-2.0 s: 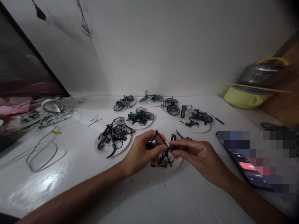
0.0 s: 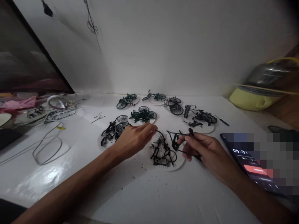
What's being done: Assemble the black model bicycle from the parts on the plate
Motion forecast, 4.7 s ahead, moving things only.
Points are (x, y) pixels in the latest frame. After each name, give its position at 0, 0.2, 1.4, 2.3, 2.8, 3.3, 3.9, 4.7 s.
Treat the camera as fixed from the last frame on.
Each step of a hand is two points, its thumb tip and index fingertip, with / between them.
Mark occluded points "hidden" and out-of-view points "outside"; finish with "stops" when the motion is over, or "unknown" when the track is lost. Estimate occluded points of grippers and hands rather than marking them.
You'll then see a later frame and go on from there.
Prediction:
black model bicycle frame: (182, 142) (188, 138) (185, 137) (186, 138) (187, 137) (187, 138) (181, 141) (182, 143)
black model handlebar with looped cable: (170, 157) (170, 157) (170, 157) (173, 154) (168, 150) (162, 137) (166, 141) (163, 142)
left hand: (154, 133)/(157, 131) (150, 134)/(153, 132) (167, 164)/(168, 161) (171, 161)/(170, 160) (162, 141)/(163, 141) (158, 130)/(156, 131) (167, 137)/(163, 137) (162, 148)/(160, 146)
right hand: (185, 137)/(178, 141) (189, 133)/(184, 135) (186, 133)/(187, 123) (185, 136)/(186, 124) (186, 135)/(188, 123) (189, 133)/(188, 120) (180, 142)/(177, 136) (183, 140)/(180, 139)

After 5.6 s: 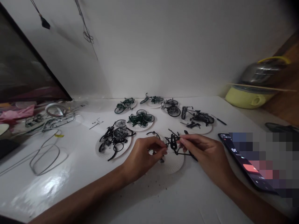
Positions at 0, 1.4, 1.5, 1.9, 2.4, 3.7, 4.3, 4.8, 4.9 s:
black model handlebar with looped cable: hidden (162, 145) (163, 146) (165, 153) (168, 162) (175, 168) (171, 167) (171, 164) (168, 163)
left hand: (167, 150)/(167, 149) (167, 147)/(162, 147) (170, 150)/(165, 151) (173, 164)/(169, 162) (169, 172)/(170, 159) (176, 171)/(172, 170) (172, 168)/(169, 153) (159, 157)/(171, 147) (157, 156)/(170, 152)
right hand: (180, 139)/(180, 136) (186, 137)/(187, 124) (182, 142)/(179, 128) (172, 154)/(171, 158) (176, 160)/(171, 162) (175, 166)/(166, 153) (176, 178)/(162, 153) (173, 171)/(166, 149) (172, 169)/(166, 157)

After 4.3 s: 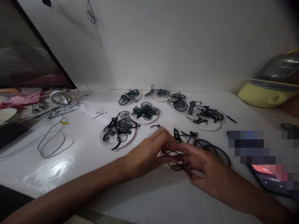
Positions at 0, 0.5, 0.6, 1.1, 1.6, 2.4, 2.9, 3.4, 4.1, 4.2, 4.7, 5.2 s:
black model handlebar with looped cable: (176, 161) (177, 158) (174, 157) (174, 154) (173, 156) (176, 152) (176, 151) (157, 133) (159, 134) (159, 134) (161, 136) (161, 136)
left hand: (178, 161)/(176, 147) (164, 150)/(178, 141) (163, 149)/(176, 146) (163, 153)/(168, 153) (171, 159)/(169, 158) (170, 155)/(161, 154) (172, 155)/(162, 154) (156, 135)/(145, 139) (160, 139)/(148, 142) (160, 139)/(149, 142) stops
right hand: (180, 171)/(167, 147) (178, 164)/(171, 143) (177, 163)/(171, 150) (181, 152)/(178, 154) (180, 153)/(176, 157) (175, 152)/(173, 147) (177, 150)/(176, 142) (174, 154)/(169, 155) (170, 158)/(165, 163) (171, 158)/(166, 163) (182, 144)/(183, 141) (179, 149)/(176, 147)

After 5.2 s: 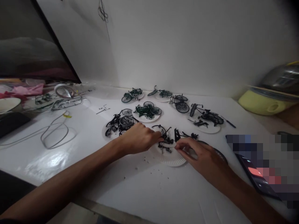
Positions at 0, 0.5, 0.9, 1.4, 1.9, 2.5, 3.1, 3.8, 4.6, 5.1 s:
black model handlebar with looped cable: (164, 134) (165, 135) (165, 135) (162, 133) (161, 132) (163, 132) (169, 136) (172, 141) (173, 146) (164, 131)
left hand: (164, 139)/(152, 141) (165, 141)/(153, 143) (165, 141)/(153, 142) (162, 138)/(151, 140) (162, 136)/(151, 139) (162, 136)/(151, 139) (167, 140)/(156, 143) (167, 142)/(158, 147) (170, 145)/(158, 149) (163, 134)/(153, 140)
right hand: (180, 149)/(177, 147) (185, 135)/(190, 131) (182, 138)/(189, 134) (179, 146)/(180, 142) (176, 146)/(172, 141) (177, 144)/(175, 141) (180, 141)/(186, 136) (178, 143)/(181, 142) (179, 150)/(188, 150) (197, 139)/(194, 135)

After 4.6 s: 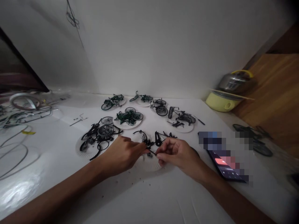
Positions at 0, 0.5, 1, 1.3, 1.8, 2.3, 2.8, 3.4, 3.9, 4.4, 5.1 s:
black model bicycle frame: (166, 136) (166, 141) (165, 139) (165, 139) (163, 139) (163, 139) (159, 135) (150, 151) (141, 175) (140, 181) (140, 190)
black model handlebar with looped cable: (151, 151) (141, 137) (138, 134) (139, 134) (140, 134) (141, 135) (139, 133) (129, 145) (129, 151) (131, 155) (122, 139)
left hand: (147, 151)/(137, 157) (140, 141)/(132, 148) (138, 139)/(129, 145) (139, 139)/(130, 145) (139, 140)/(130, 146) (139, 141)/(131, 148) (136, 137)/(129, 144) (127, 151)/(120, 158) (127, 156)/(118, 164) (130, 161)/(122, 167) (121, 142)/(112, 149)
right hand: (156, 154)/(164, 153) (172, 140)/(169, 137) (170, 145)/(164, 135) (167, 143)/(168, 134) (167, 144)/(166, 138) (167, 144)/(166, 139) (170, 138)/(168, 139) (161, 153)/(159, 155) (155, 172)/(154, 177) unknown

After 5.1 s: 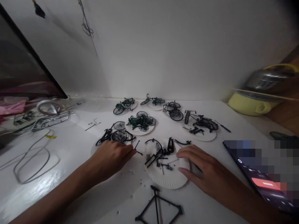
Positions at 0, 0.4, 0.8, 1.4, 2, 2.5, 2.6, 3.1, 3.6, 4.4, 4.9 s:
black model handlebar with looped cable: (137, 149) (138, 152) (143, 151) (144, 154) (142, 156) stops
curved black model mudguard: (154, 141) (154, 141) (154, 141) (154, 141) (154, 141) (162, 143) (158, 149) (161, 162) (164, 168) (164, 167) (157, 163)
left hand: (135, 150)/(126, 157) (139, 153)/(138, 157) (141, 154)/(139, 158) (141, 154)/(140, 154) (140, 151)/(148, 144) (149, 157)/(153, 145) (153, 163)/(156, 145) (154, 167)/(158, 161) (155, 175)/(162, 165) (153, 171)/(163, 163) (155, 167)/(157, 159)
right hand: (182, 166)/(178, 159) (180, 168)/(175, 162) (181, 161)/(176, 156) (194, 146)/(189, 138) (170, 163)/(163, 150) (174, 164)/(169, 145) (172, 169)/(166, 149) (176, 160)/(168, 157) (177, 160)/(169, 164) (178, 163)/(169, 158) (171, 164)/(170, 165)

